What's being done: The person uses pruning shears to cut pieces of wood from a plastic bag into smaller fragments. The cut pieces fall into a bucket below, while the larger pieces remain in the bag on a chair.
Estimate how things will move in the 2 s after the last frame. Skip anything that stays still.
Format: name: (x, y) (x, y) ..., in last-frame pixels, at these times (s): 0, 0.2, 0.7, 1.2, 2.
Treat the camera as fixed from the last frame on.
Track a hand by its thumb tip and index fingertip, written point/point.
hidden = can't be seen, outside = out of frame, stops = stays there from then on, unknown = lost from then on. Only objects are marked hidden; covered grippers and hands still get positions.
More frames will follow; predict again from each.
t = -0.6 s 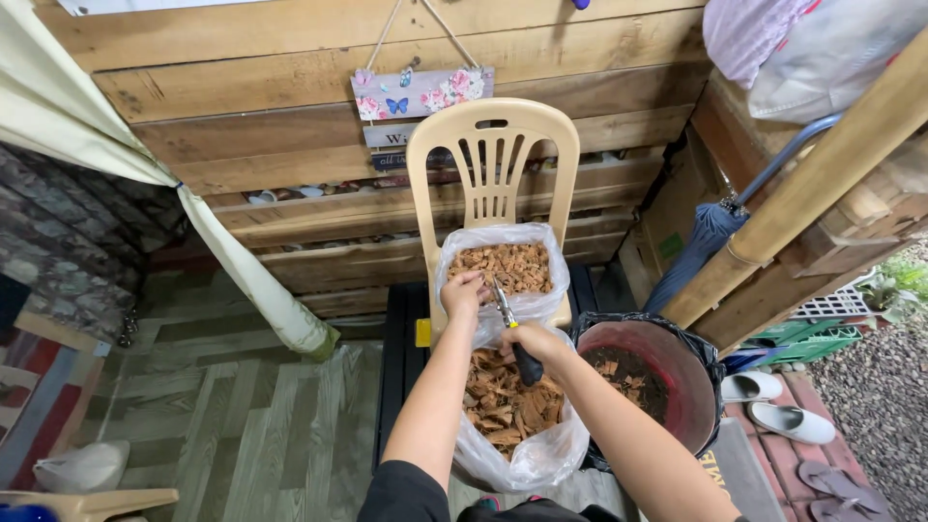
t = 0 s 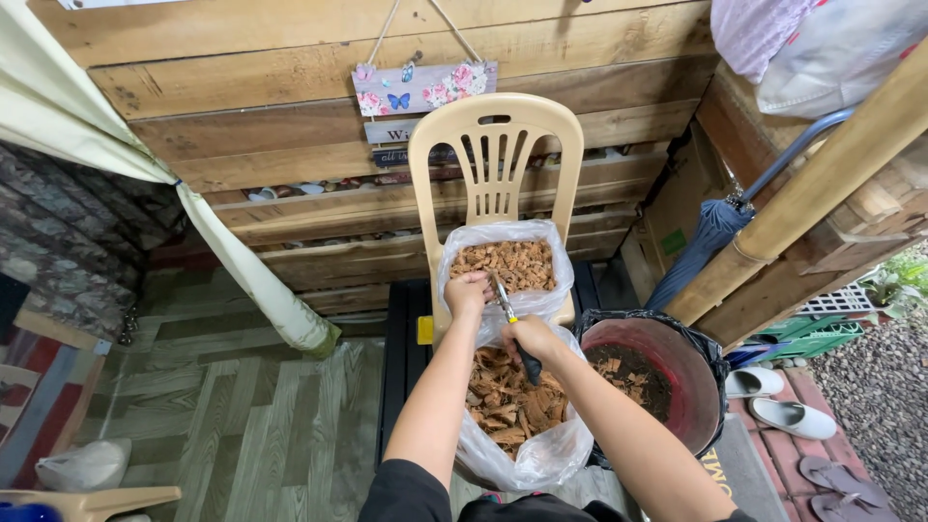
black-handled pruning shears: (512, 320) (512, 320) (513, 321) (532, 328) (542, 358)
left hand: (487, 278)/(488, 273) (487, 280)/(490, 274) (487, 283)/(488, 280) (503, 334)/(496, 316) (503, 400)/(507, 386)
right hand: (505, 336)/(509, 343) (507, 337)/(511, 344) (508, 338)/(510, 347) (526, 332)/(518, 346) (539, 368)/(531, 378)

